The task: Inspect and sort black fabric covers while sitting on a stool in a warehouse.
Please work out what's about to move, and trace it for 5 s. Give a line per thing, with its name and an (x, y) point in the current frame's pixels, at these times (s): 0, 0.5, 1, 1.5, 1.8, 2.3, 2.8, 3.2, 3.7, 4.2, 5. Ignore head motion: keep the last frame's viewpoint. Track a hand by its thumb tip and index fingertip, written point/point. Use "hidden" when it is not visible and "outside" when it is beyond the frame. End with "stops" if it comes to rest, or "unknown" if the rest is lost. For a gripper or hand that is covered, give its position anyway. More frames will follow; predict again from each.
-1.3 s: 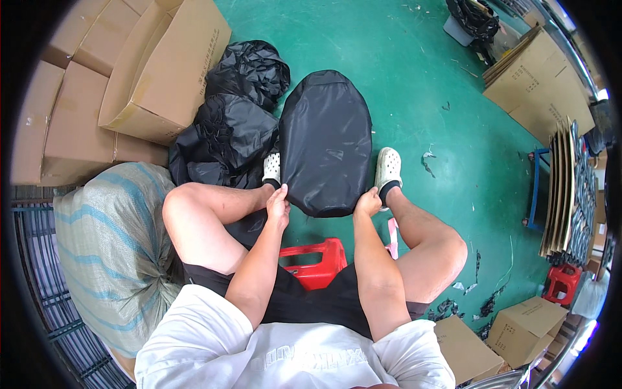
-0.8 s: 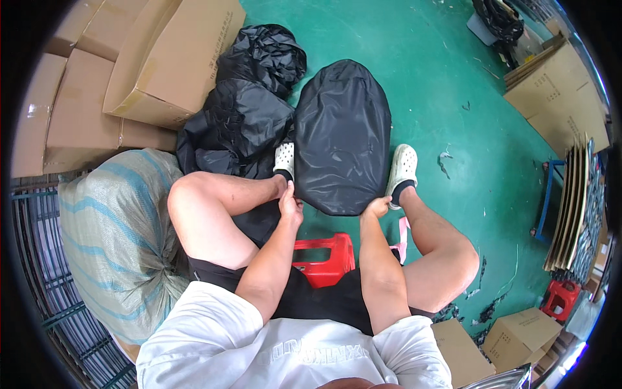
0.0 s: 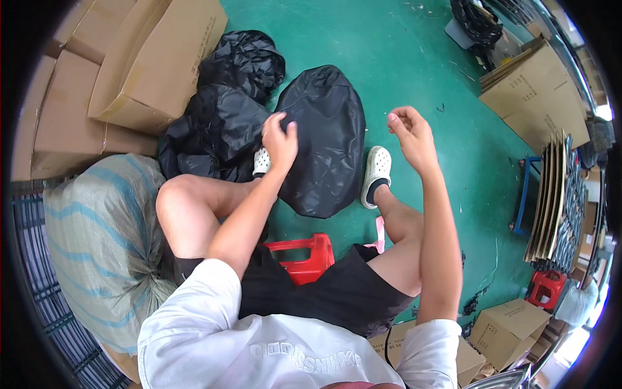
left hand: (293, 123)/(282, 115) (350, 96)/(350, 76) (352, 94)/(346, 88) (350, 92)/(347, 92) (346, 92)/(349, 93) (362, 76)/(355, 70) (340, 74)/(322, 76) (333, 66)/(326, 62) (334, 135)/(314, 113) (337, 149)/(323, 123) unknown
right hand: (390, 118)/(392, 121) (373, 150)/(381, 144) (374, 158)/(382, 149) (372, 161)/(381, 152) (373, 163)/(382, 154) (368, 166)/(374, 155) (361, 164)/(371, 155) (361, 161)/(369, 151) (346, 158)/(352, 144) (354, 150)/(361, 139) (375, 147)/(380, 135)

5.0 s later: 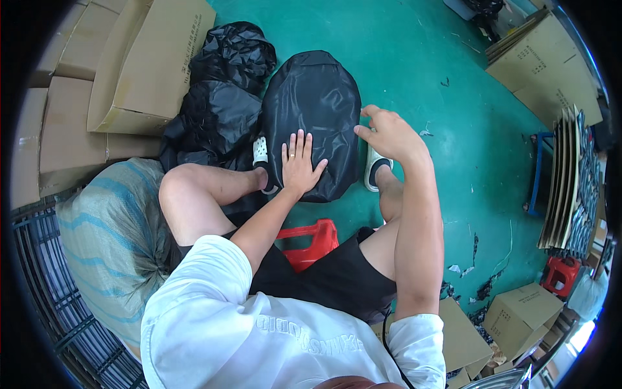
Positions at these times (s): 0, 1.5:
right hand: (360, 129)/(367, 115) (346, 143)/(355, 129)

